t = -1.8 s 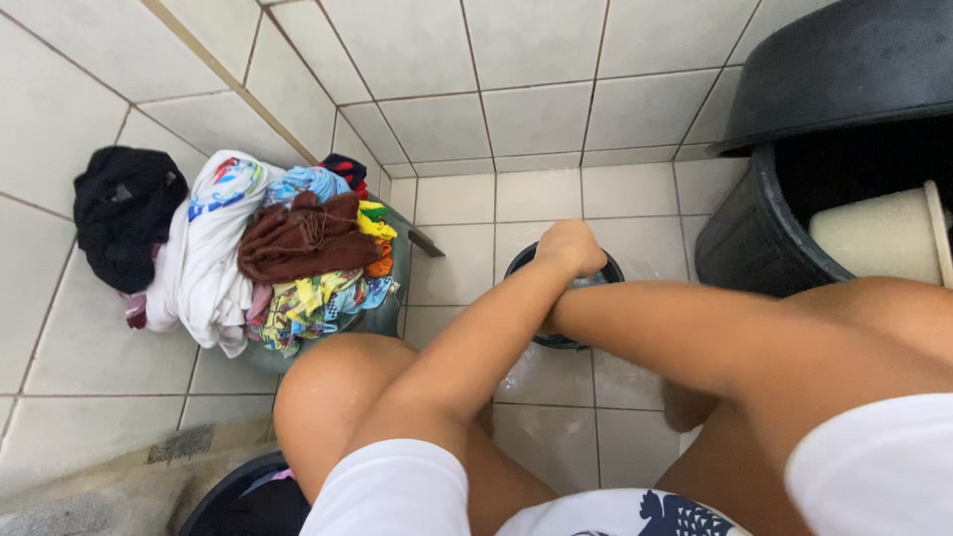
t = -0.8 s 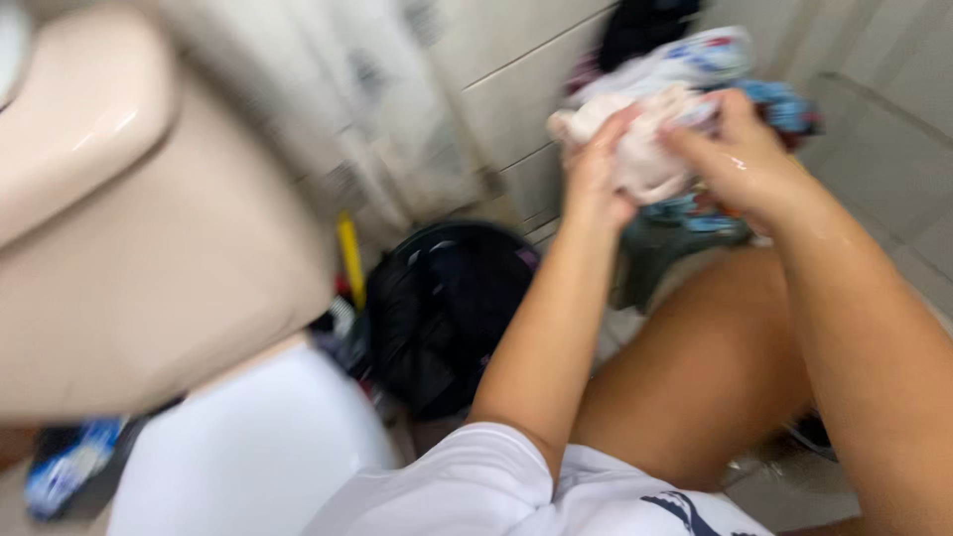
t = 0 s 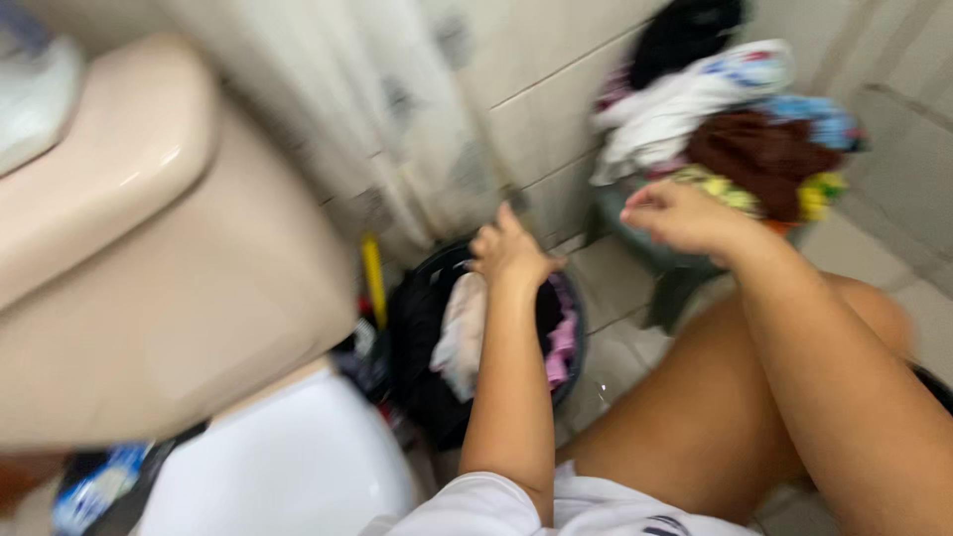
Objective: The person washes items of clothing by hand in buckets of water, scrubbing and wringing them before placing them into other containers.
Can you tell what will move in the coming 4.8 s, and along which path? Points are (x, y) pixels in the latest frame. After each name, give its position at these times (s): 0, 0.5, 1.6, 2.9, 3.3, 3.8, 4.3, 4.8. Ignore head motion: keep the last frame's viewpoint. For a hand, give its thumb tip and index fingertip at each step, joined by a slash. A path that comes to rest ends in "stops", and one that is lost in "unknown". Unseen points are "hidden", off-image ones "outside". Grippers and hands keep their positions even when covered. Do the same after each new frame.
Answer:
small black garment: (880, 453) (880, 453) (868, 440) (868, 422) outside outside outside outside
left hand: (568, 266)/(505, 207) outside (834, 442)/(845, 423) (880, 448)/(892, 404) outside outside outside outside
right hand: (629, 216)/(631, 213) outside (875, 452)/(866, 454) (886, 406)/(900, 406) outside outside outside outside

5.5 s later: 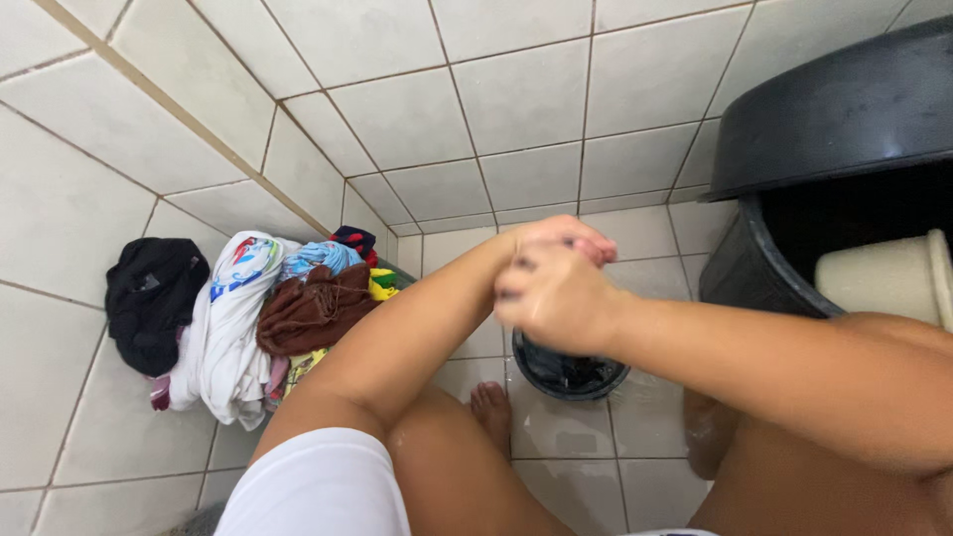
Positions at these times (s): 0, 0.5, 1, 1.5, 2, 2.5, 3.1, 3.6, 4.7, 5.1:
small black garment: (554, 256) (547, 247) (541, 239) (286, 363) outside outside outside hidden hidden hidden
small black garment: hidden hidden hidden hidden hidden hidden (573, 367) (573, 318) (626, 300) (568, 310)
left hand: (608, 248)/(589, 248) (598, 260)/(593, 268) (563, 205)/(558, 218) (198, 411)/(207, 374) outside (279, 469)/(154, 482) (545, 337)/(537, 328) (552, 344)/(539, 323) (619, 323)/(633, 272) (540, 281)/(532, 276)
right hand: (524, 318)/(518, 315) (554, 353)/(554, 344) (524, 314)/(513, 313) (212, 488)/(132, 460) outside (315, 333)/(307, 328) (570, 358)/(574, 354) (586, 304)/(586, 288) (611, 287)/(577, 295) (591, 283)/(578, 286)

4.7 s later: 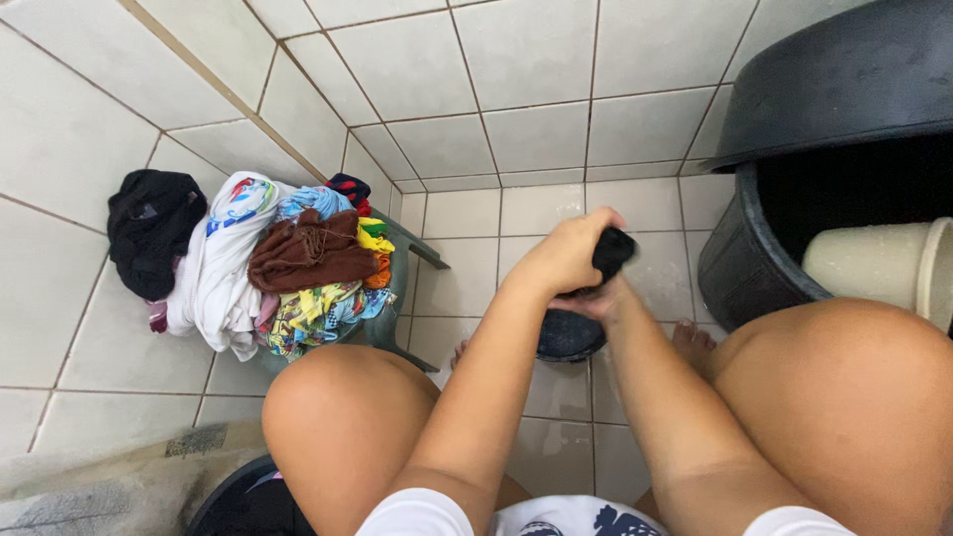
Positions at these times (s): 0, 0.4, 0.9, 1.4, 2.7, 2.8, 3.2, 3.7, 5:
small black garment: (608, 253) (549, 257) (566, 262) (574, 194) (596, 191) (597, 169) (567, 222) (567, 214) (281, 526)
left hand: (595, 272)/(613, 223) (525, 229)/(519, 224) (588, 260)/(585, 266) (541, 186)/(557, 171) (605, 131)/(608, 159) (604, 131)/(614, 167) (644, 168)/(608, 205) (580, 136)/(574, 176) (225, 429)/(128, 448)
right hand: (597, 242)/(564, 247) (577, 235)/(564, 237) (547, 318)/(540, 311) (608, 168)/(604, 169) (641, 153)/(641, 146) (622, 176)/(618, 177) (527, 293)/(524, 281) (523, 280)/(518, 272) (286, 295)/(281, 293)

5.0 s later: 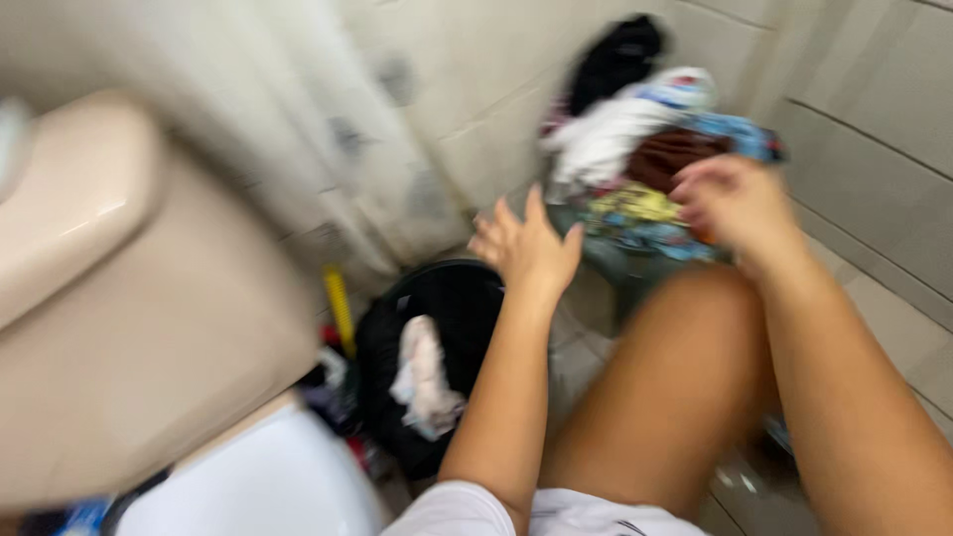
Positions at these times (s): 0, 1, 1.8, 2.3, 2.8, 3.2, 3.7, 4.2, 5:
dark gray garment: hidden (870, 387) (913, 383) outside outside outside outside outside (420, 327)
left hand: (582, 231)/(536, 188) (878, 427)/(911, 377) outside outside outside outside outside outside (501, 263)/(471, 242)
right hand: (695, 193)/(686, 189) (938, 353)/(921, 353) outside/(950, 376) outside outside outside (931, 412)/(941, 404) outside (539, 253)/(542, 242)

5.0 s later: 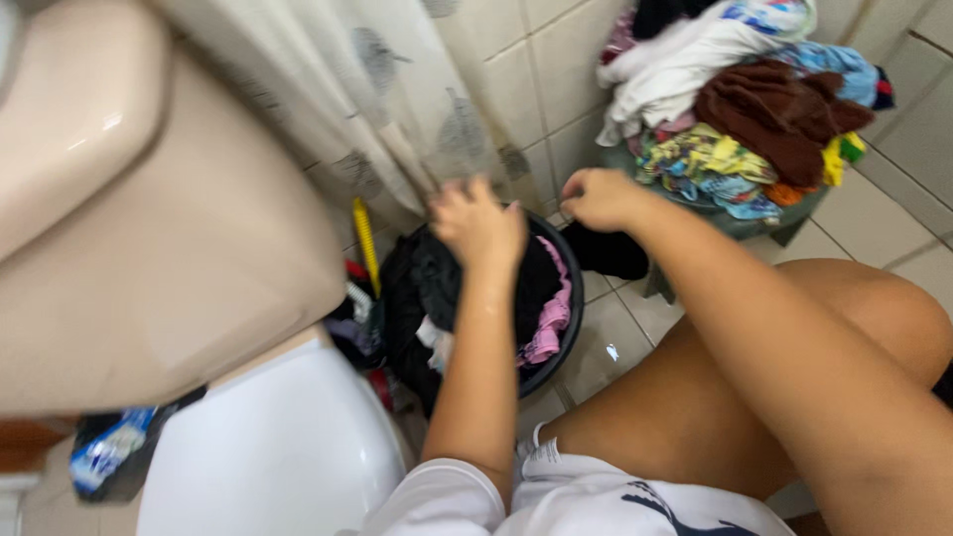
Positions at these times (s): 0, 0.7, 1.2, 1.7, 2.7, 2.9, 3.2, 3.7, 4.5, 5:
black garment with small white label: (606, 250) (586, 234) (544, 160) (465, 294) hidden hidden hidden hidden hidden hidden
small black bucket: (902, 439) (902, 439) hidden hidden (850, 428) (871, 430) (858, 402) outside outside hidden
left hand: (522, 215)/(491, 188) (618, 233)/(600, 244) (511, 129)/(494, 125) (473, 254)/(427, 240) (785, 366)/(754, 358) (810, 352)/(797, 352) (810, 340)/(805, 337) outside outside unknown
right hand: (563, 208)/(567, 196) (649, 239)/(642, 233) (564, 217)/(562, 180) (516, 303)/(507, 267) (786, 447)/(788, 444) (840, 433)/(838, 418) (867, 427)/(876, 413) outside outside outside

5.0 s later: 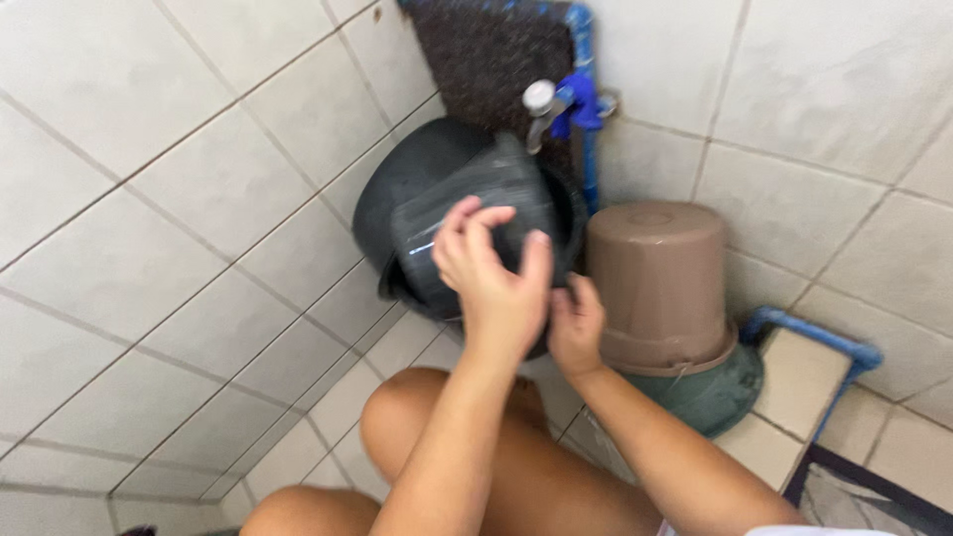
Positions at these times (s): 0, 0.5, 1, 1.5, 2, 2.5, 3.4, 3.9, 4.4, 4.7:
small black bucket: (476, 231) (646, 183) (640, 193) (640, 193) (640, 193) (640, 193) hidden hidden hidden hidden
cream plastic water dipper: (491, 285) (491, 285) (491, 285) (485, 287) (471, 298) (453, 263) (238, 356) (270, 415) (282, 445) (232, 426)
left hand: (529, 242)/(497, 223) (583, 284)/(554, 255) (551, 278)/(522, 258) (434, 282)/(424, 280) (416, 299)/(410, 299) (414, 298)/(410, 303) (309, 402)/(313, 385) (310, 459)/(322, 453) (288, 456)/(305, 444) (245, 426)/(272, 414)
right hand: (557, 287)/(555, 271) (670, 244)/(653, 235) (570, 273)/(565, 271) (502, 264)/(503, 252) (483, 289)/(486, 279) (479, 258)/(474, 268) (259, 372)/(261, 356) (281, 417)/(290, 400) (300, 426)/(324, 417) (249, 405)/(266, 417)

